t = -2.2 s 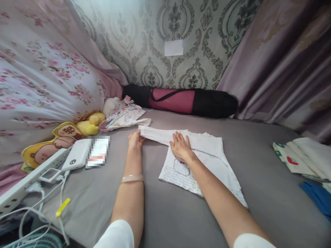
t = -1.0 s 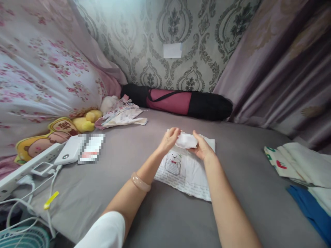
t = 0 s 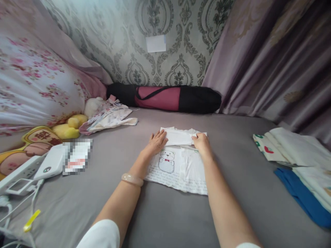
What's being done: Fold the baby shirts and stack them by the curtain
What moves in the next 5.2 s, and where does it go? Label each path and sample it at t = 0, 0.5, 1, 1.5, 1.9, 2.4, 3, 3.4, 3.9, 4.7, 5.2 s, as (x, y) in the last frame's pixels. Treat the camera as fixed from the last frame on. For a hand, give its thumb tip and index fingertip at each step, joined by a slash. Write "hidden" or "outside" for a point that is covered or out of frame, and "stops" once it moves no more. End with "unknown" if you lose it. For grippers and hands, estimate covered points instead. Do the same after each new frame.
left hand: (167, 140)/(168, 133) (167, 137)/(169, 130) (168, 139)/(167, 133) (168, 139)/(167, 133) (168, 139)/(167, 133) (154, 154)/(157, 145) (177, 138)/(174, 131) (178, 138)/(175, 130) (172, 139)/(168, 132) (152, 150)/(150, 149) (145, 165)/(148, 161)
right hand: (193, 137)/(192, 139) (174, 136)/(172, 129) (171, 140)/(173, 133) (179, 139)/(184, 133) (186, 141)/(190, 135) (211, 162)/(207, 152) (180, 141)/(179, 133) (185, 139)/(186, 132) (198, 140)/(199, 133) (220, 164)/(211, 152) (223, 188)/(211, 174)

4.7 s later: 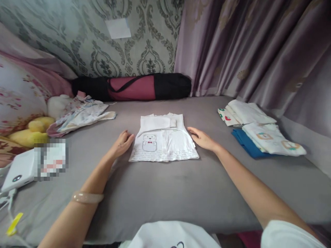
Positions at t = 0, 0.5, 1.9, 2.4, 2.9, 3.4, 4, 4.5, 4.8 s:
left hand: (134, 136)/(134, 137) (130, 150)/(133, 146) (130, 159)/(138, 158) (130, 147)/(135, 148) (138, 122)/(139, 122) (143, 129)/(140, 126) (145, 136)/(150, 125) (143, 141)/(150, 136) (138, 125)/(138, 120)
right hand: (193, 135)/(187, 127) (196, 151)/(188, 144) (198, 158)/(191, 155) (198, 151)/(193, 153) (189, 122)/(185, 122) (188, 127)/(188, 124) (171, 136)/(167, 123) (173, 139)/(165, 136) (173, 129)/(166, 127)

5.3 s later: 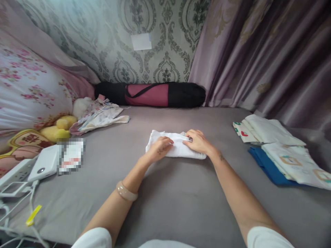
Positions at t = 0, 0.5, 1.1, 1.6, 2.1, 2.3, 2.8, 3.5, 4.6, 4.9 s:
left hand: (170, 145)/(172, 143) (173, 150)/(176, 145) (172, 149)/(175, 139) (172, 149)/(174, 147) (172, 150)/(174, 147) (172, 149)/(175, 143) (168, 148)/(172, 146) (172, 147)/(173, 134) (155, 140)/(156, 138) (154, 141)/(156, 138)
right hand: (184, 141)/(184, 140) (189, 145)/(188, 149) (189, 145)/(185, 142) (190, 137)/(188, 137) (179, 133)/(185, 139) (177, 136)/(178, 136) (182, 145)/(187, 144) (190, 130)/(186, 129) (197, 141)/(194, 139) (199, 136)/(202, 141)

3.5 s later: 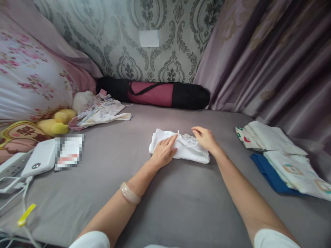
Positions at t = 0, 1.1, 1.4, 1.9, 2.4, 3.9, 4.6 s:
left hand: (175, 148)/(177, 136) (158, 140)/(158, 138) (157, 141)/(158, 138) (154, 141)/(156, 136) (159, 138)/(159, 133) (176, 148)/(174, 140) (164, 143)/(161, 136)
right hand: (195, 133)/(190, 131) (201, 144)/(197, 141) (203, 139)/(205, 144) (203, 137)/(203, 134) (204, 137)/(200, 132) (178, 152)/(174, 142) (194, 148)/(193, 140)

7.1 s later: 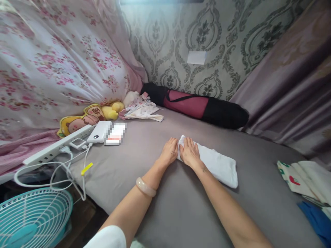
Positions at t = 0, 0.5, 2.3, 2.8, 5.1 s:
white baby shirt with bear print: (208, 161) (208, 161) (193, 151) (190, 150) (190, 149)
left hand: (177, 144)/(178, 141) (171, 141)/(175, 137) (197, 157)/(203, 154) (177, 139)/(179, 143) (171, 141)/(170, 136)
right hand: (180, 145)/(185, 139) (183, 140)/(184, 135) (201, 143)/(203, 145) (177, 142)/(180, 145) (182, 154)/(179, 150)

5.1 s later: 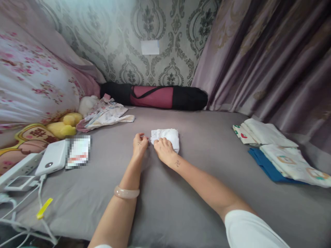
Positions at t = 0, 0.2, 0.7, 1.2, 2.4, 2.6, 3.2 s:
white baby shirt with bear print: (165, 140) (168, 133) (170, 133) (181, 138) (188, 142) stops
left hand: (146, 138)/(145, 133) (150, 136)/(151, 135) (162, 132)/(164, 130) (173, 137)/(169, 131) (169, 137)/(165, 133) stops
right hand: (160, 146)/(157, 144) (165, 136)/(164, 136) (182, 132)/(181, 129) (186, 135)/(187, 135) (175, 136)/(175, 125) (171, 141)/(170, 134) (173, 144)/(171, 136)

